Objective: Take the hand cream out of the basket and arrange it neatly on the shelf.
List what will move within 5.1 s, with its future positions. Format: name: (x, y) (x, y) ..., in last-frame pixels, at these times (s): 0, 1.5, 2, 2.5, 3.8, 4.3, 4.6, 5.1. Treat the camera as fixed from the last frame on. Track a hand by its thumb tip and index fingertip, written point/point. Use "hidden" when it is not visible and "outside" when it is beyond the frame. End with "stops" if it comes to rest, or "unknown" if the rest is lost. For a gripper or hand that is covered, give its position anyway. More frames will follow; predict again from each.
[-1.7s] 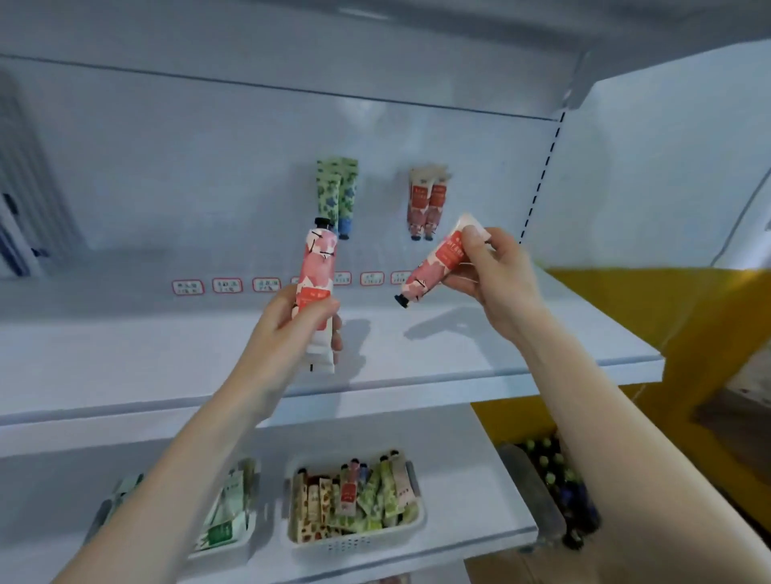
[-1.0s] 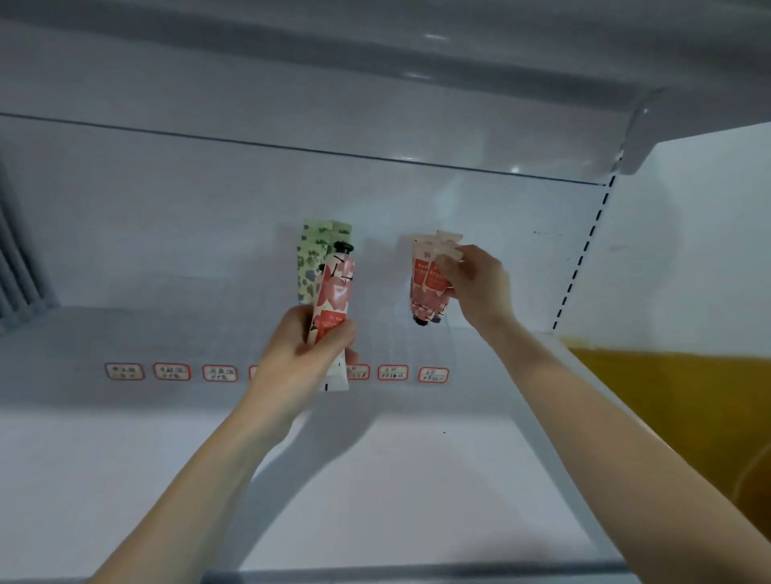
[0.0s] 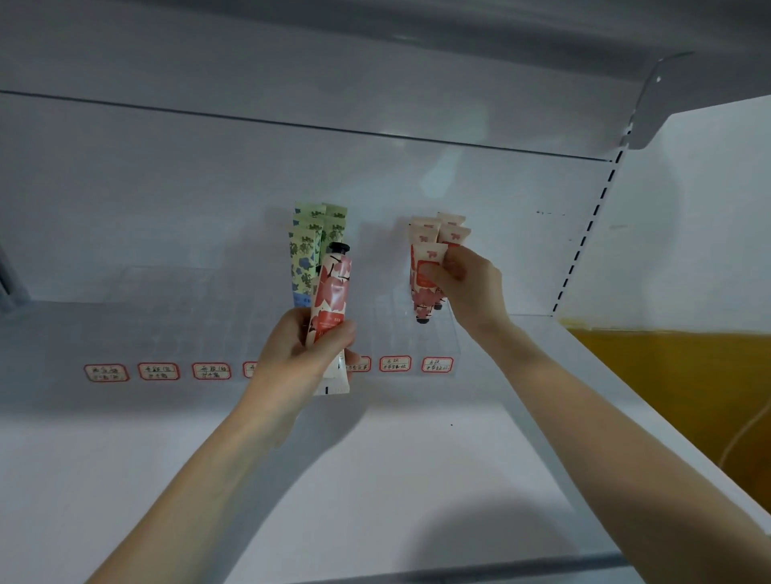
pink hand cream tube: (330, 302) (363, 312) (401, 346) (463, 320) (459, 278) stops
pink hand cream tube: hidden (336, 315) (356, 322) (354, 319) (351, 339) stops
left hand: (359, 321)/(345, 320) (369, 330)/(358, 327) (386, 345)/(366, 333) (389, 323)/(367, 316) (368, 336)/(362, 335) (355, 329)/(356, 339) (358, 330)/(362, 337) (360, 343)/(364, 329)
right hand: (429, 267)/(434, 276) (436, 267)/(436, 278) (406, 294)/(394, 268) (445, 313)/(445, 309) (442, 291)/(456, 291) (448, 281)/(464, 282) (425, 243)/(424, 234) (439, 240)/(433, 240)

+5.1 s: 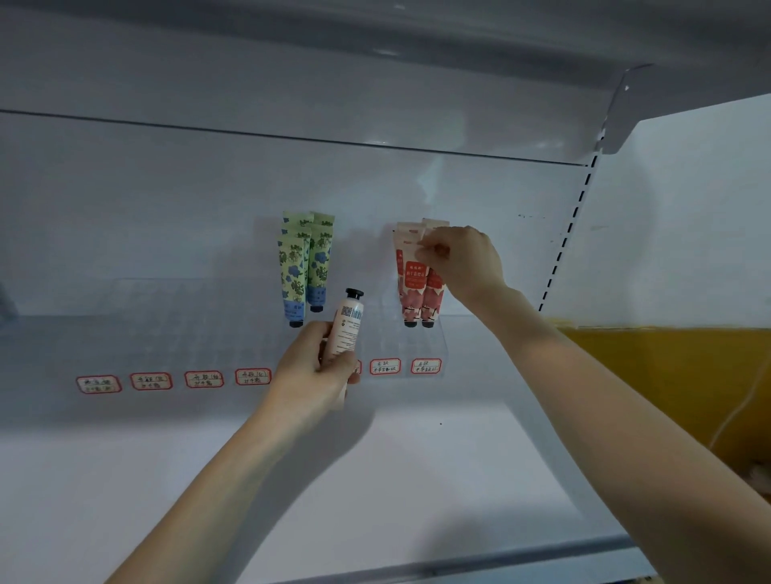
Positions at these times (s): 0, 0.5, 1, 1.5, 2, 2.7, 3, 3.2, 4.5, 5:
pink hand cream tube: (343, 340) (362, 340) (475, 263) (444, 286) (439, 295) stops
left hand: (349, 347)/(353, 333) (336, 365)/(353, 329) (407, 429)/(385, 396) (406, 468)/(398, 428) (409, 466)/(401, 429) (409, 467)/(403, 427) (413, 466)/(404, 429) (419, 458)/(398, 456) outside outside
right hand: (424, 245)/(419, 245) (394, 306)/(394, 331) (474, 300)/(471, 295) (431, 313)/(437, 317) (433, 307)/(452, 334) (434, 308)/(449, 334) (431, 307)/(460, 327) (440, 312)/(456, 310) outside outside

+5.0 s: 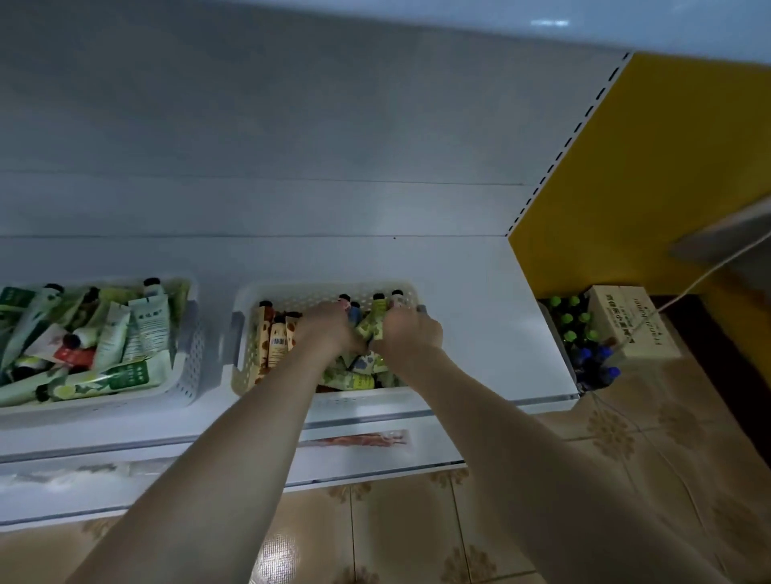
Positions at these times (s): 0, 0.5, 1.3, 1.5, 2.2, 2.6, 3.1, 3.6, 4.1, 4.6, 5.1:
left hand: (366, 346)/(344, 325) (354, 339)/(333, 322) outside/(262, 463) unknown
right hand: (378, 336)/(389, 322) (382, 332)/(399, 308) (391, 475)/(378, 459) unknown

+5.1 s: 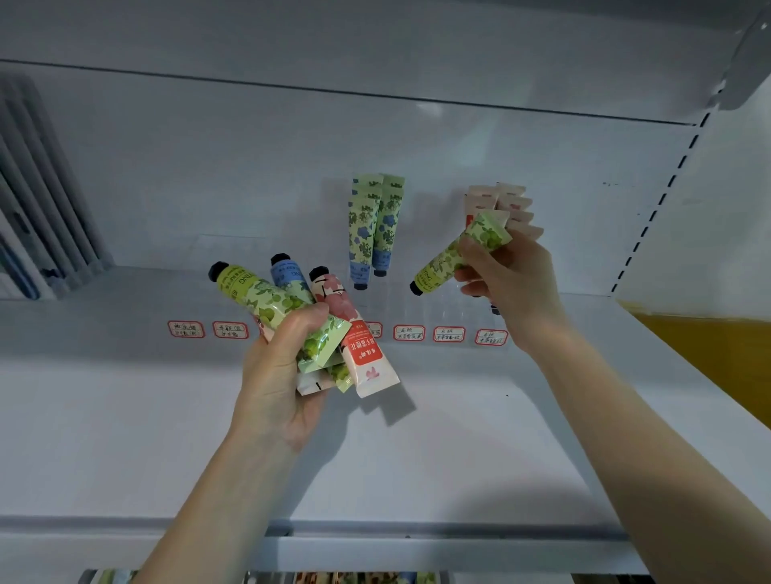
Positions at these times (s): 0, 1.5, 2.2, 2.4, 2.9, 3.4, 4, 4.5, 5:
lime green hand cream tube: (460, 253) (452, 193) (459, 210) (462, 211) (457, 218) stops
pink hand cream tube: (353, 332) (367, 298) (367, 299) (367, 300) (366, 303) (370, 305) (379, 310) stops
green and blue floral hand cream tube: (295, 289) (311, 254) (311, 256) (309, 257) (310, 260) (314, 262) (325, 263) stops
lime green hand cream tube: (278, 311) (295, 276) (297, 279) (295, 280) (296, 283) (301, 284) (311, 284) stops
lime green hand cream tube: (341, 377) (357, 338) (358, 340) (356, 341) (356, 343) (359, 345) (365, 348) stops
pink hand cream tube: (312, 382) (331, 343) (332, 345) (331, 346) (332, 347) (335, 349) (340, 351) stops
left hand: (333, 312)/(324, 299) (374, 290)/(340, 268) (368, 285)/(339, 268) (366, 286)/(338, 272) (350, 284)/(337, 274) (353, 285)/(341, 282) (385, 302)/(354, 281) (377, 299)/(355, 282) (382, 302)/(356, 278)
right hand: (467, 237)/(463, 243) (448, 176)/(454, 172) (455, 182)/(453, 171) (461, 173)/(462, 169) (460, 178)/(467, 173) (459, 191)/(466, 188) (453, 190)/(458, 190) (451, 190)/(458, 191) (445, 185)/(451, 189)

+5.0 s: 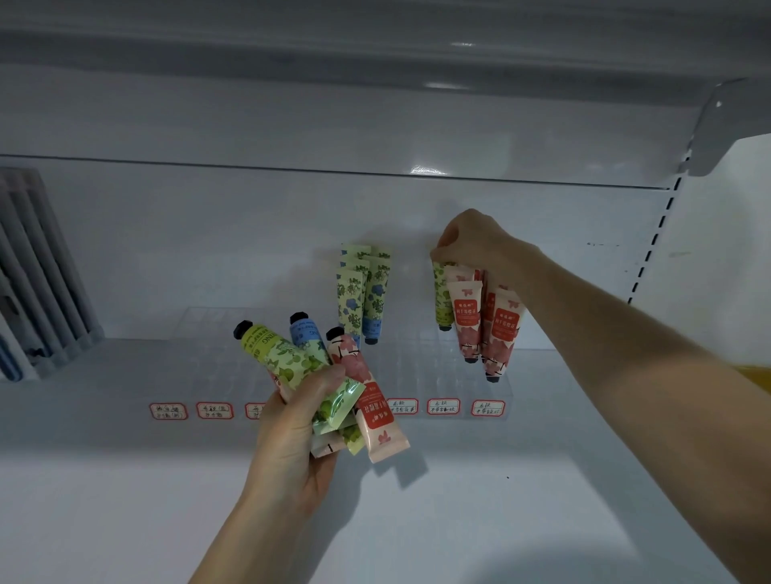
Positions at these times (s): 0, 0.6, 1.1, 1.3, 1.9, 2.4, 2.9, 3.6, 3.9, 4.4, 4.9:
pink hand cream tube: (369, 396) (371, 396) (408, 413) (419, 421) (513, 346) (565, 333) (514, 303) (476, 333) stops
green and blue floral hand cream tube: (311, 344) (315, 341) (353, 347) (361, 352) (365, 359) (366, 363) (353, 354) (344, 356) (343, 357) (345, 359) (364, 358)
lime green hand cream tube: (298, 370) (301, 368) (337, 379) (345, 385) (351, 390) (352, 394) (341, 384) (333, 386) (332, 386) (334, 388) (353, 390)
lime green hand cream tube: (353, 440) (355, 440) (385, 468) (395, 478) (410, 474) (412, 479) (395, 466) (385, 467) (385, 468) (386, 468) (400, 474)
pink hand cream tube: (325, 444) (328, 444) (343, 458) (349, 464) (369, 484) (369, 488) (353, 474) (346, 475) (346, 475) (347, 476) (360, 479)
left hand: (368, 389)/(342, 359) (375, 390)/(348, 359) (415, 418)/(395, 376) (429, 429)/(397, 375) (409, 417)/(394, 379) (411, 420)/(396, 385) (395, 399)/(385, 386) (388, 398)/(375, 385) (387, 398)/(374, 385) (388, 401)/(375, 387) (406, 417)/(394, 389)
right hand: (432, 253)/(439, 255) (424, 211)/(426, 223) (377, 300)/(392, 328) (384, 334)/(399, 363) (557, 322)/(542, 335) (566, 351)/(549, 319) (488, 326)/(497, 314) (471, 345)/(472, 339) (476, 319)/(474, 305) (495, 292)/(496, 301) (489, 290)/(488, 301)

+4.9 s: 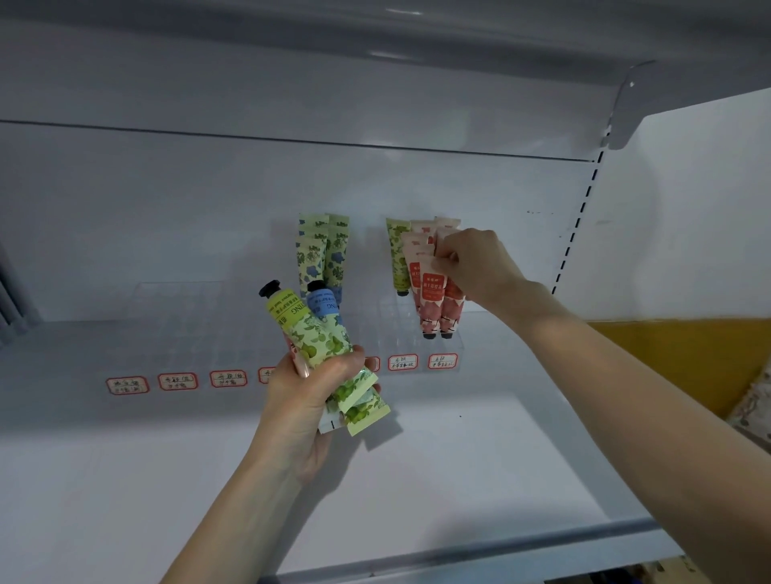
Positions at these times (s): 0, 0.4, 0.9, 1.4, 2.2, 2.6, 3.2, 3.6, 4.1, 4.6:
pink hand cream tube: (431, 295) (431, 294) (419, 281) stops
green and blue floral hand cream tube: (328, 313) (344, 312) (366, 319) (377, 324) (339, 282) (350, 265) (333, 278) (331, 279) (303, 282) (303, 282)
lime green hand cream tube: (318, 342) (328, 339) (346, 344) (262, 349) (237, 324) (207, 323) (204, 329) (207, 331) (251, 330) (289, 323)
lime green hand cream tube: (365, 412) (368, 419) (383, 423) (300, 398) (292, 381) (240, 392) (233, 400) (237, 402) (248, 414) (205, 349)
pink hand cream tube: (329, 419) (329, 422) (341, 425) (241, 366) (201, 336) (171, 325) (169, 333) (173, 332) (219, 329) (159, 316)
left hand: (368, 361)/(356, 340) (385, 381)/(368, 347) (393, 377)/(380, 335) (318, 359)/(295, 336) (287, 324)/(256, 323) (251, 328)/(229, 316) (245, 339)/(227, 329) (252, 341)/(236, 330) (296, 360)/(274, 333) (239, 335)/(231, 312)
right hand: (441, 253)/(440, 264) (436, 256)/(439, 246) (354, 307)/(362, 323) (362, 310)/(352, 299) (350, 268)/(347, 276) (356, 249)/(367, 271) (332, 264)/(342, 273) (330, 268)/(341, 276) (242, 261)/(257, 275) (320, 322)/(313, 323)

